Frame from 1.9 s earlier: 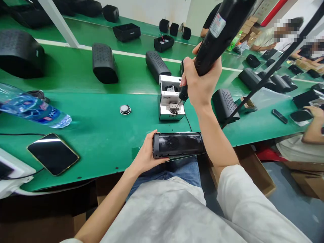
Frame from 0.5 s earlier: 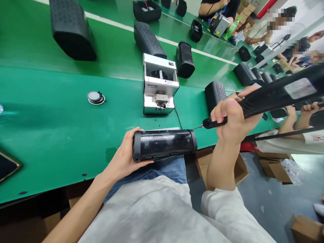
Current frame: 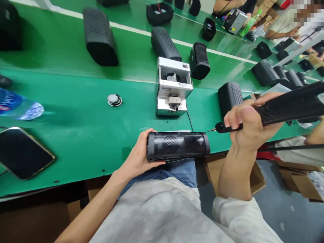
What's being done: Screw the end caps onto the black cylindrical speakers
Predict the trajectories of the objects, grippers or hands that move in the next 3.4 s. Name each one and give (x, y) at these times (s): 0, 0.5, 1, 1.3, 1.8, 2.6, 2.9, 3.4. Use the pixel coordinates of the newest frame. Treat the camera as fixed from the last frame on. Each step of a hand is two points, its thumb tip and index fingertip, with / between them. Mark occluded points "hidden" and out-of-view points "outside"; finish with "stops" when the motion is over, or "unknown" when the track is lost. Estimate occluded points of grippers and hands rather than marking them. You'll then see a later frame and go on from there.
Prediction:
black electric screwdriver: (273, 110) hidden (250, 3) (262, 14) (235, 27) hidden hidden hidden
black cylindrical speaker: (178, 146) (177, 147) (177, 147) (177, 147) (176, 147) (172, 154) (167, 152) (176, 148)
left hand: (164, 160)/(154, 129) (163, 160)/(153, 130) (164, 161)/(153, 129) (164, 162)/(153, 129) (164, 162)/(153, 128) (166, 168)/(149, 131) (165, 164)/(152, 131) (162, 161)/(154, 132)

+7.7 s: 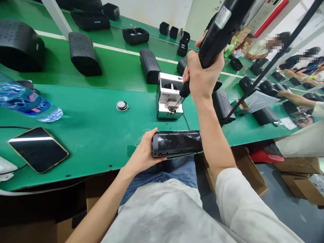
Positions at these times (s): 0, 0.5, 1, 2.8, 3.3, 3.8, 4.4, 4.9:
black electric screwdriver: (215, 39) (260, 112) hidden hidden hidden hidden (217, 38) (212, 45)
black cylindrical speaker: (177, 144) (179, 143) (177, 143) (170, 146) (173, 143) (177, 142) stops
left hand: (164, 156)/(158, 128) (165, 157)/(158, 128) (164, 156)/(157, 128) (167, 159)/(157, 129) (170, 167)/(160, 129) (165, 158)/(157, 128) stops
right hand: (195, 37)/(196, 49) (259, 68)/(254, 105) unknown

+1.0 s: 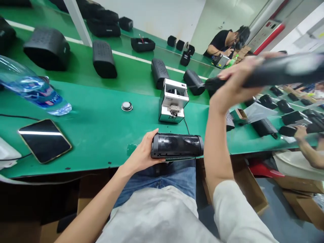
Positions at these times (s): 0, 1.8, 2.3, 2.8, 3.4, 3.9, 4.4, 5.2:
black electric screwdriver: hidden hidden hidden hidden (218, 54) (213, 59) (214, 60) (230, 63)
black cylindrical speaker: (177, 146) (170, 148) (173, 146) (177, 145) stops
left hand: (163, 159)/(159, 129) (166, 162)/(159, 130) (169, 170)/(162, 131) (164, 160)/(159, 130) stops

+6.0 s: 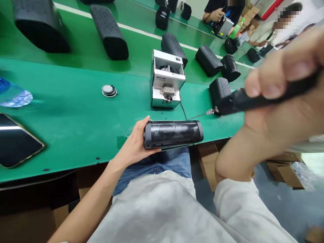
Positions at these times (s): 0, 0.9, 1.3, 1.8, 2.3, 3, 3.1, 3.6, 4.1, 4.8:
black electric screwdriver: (289, 88) outside (281, 146) (301, 124) outside outside outside outside outside (302, 140)
black cylindrical speaker: (173, 134) (172, 134) (167, 137) (172, 133) (173, 135) (172, 135) (172, 135) (174, 136) (170, 134) (169, 136)
left hand: (159, 149)/(150, 117) (157, 146)/(148, 117) (153, 142)/(146, 120) (157, 146)/(150, 119) (158, 148)/(151, 119) (158, 147)/(150, 118) (158, 147)/(150, 117) (157, 146)/(149, 117) (157, 147)/(145, 116) (154, 144)/(147, 122)
right hand: (305, 12)/(319, 62) (247, 128)/(273, 124) (227, 140)/(247, 135) (244, 129)/(262, 124) outside/(213, 1) outside/(181, 4) outside/(185, 7) (290, 17)/(303, 20) outside (251, 128)/(263, 129)

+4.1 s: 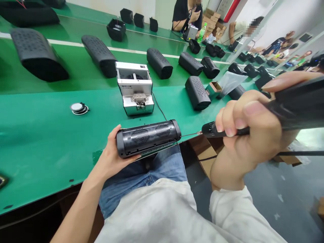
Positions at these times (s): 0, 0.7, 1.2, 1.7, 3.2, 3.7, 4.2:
black electric screwdriver: (283, 111) (239, 115) (289, 108) outside (212, 122) (210, 122) (208, 125)
black cylindrical speaker: (149, 138) (148, 140) (145, 141) (142, 141) (160, 59) stops
black cylindrical speaker: (159, 63) (159, 63) (159, 63) (159, 63) (159, 63) (165, 64) (168, 89)
right hand: (235, 97)/(270, 90) (202, 114)/(210, 113) unknown

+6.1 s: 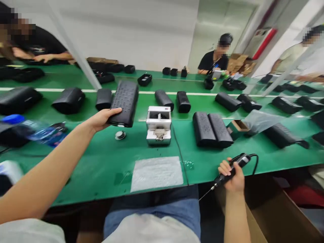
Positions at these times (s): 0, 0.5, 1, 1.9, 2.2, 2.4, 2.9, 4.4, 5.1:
black electric screwdriver: (232, 170) (271, 194) (234, 107) (161, 94) (133, 111) (122, 113) (85, 118) (156, 88) (165, 85)
black cylindrical speaker: (124, 103) (158, 164) (157, 175) (159, 170) (158, 170) (158, 171) (156, 171) (158, 172) (159, 172)
left hand: (124, 108)/(122, 112) (145, 177)/(157, 153) (141, 188)/(141, 156) (145, 187)/(141, 156) (146, 189)/(140, 154) (146, 190)/(140, 154) (146, 190)/(135, 152) (146, 183)/(142, 155) (145, 186)/(141, 155)
right hand: (232, 161)/(228, 160) (269, 184)/(265, 175) (201, 105)/(213, 91) (144, 96)/(156, 96) (125, 102)/(125, 93) (116, 107)/(113, 94) (79, 116)/(84, 108) (118, 96)/(132, 96) (150, 91)/(157, 92)

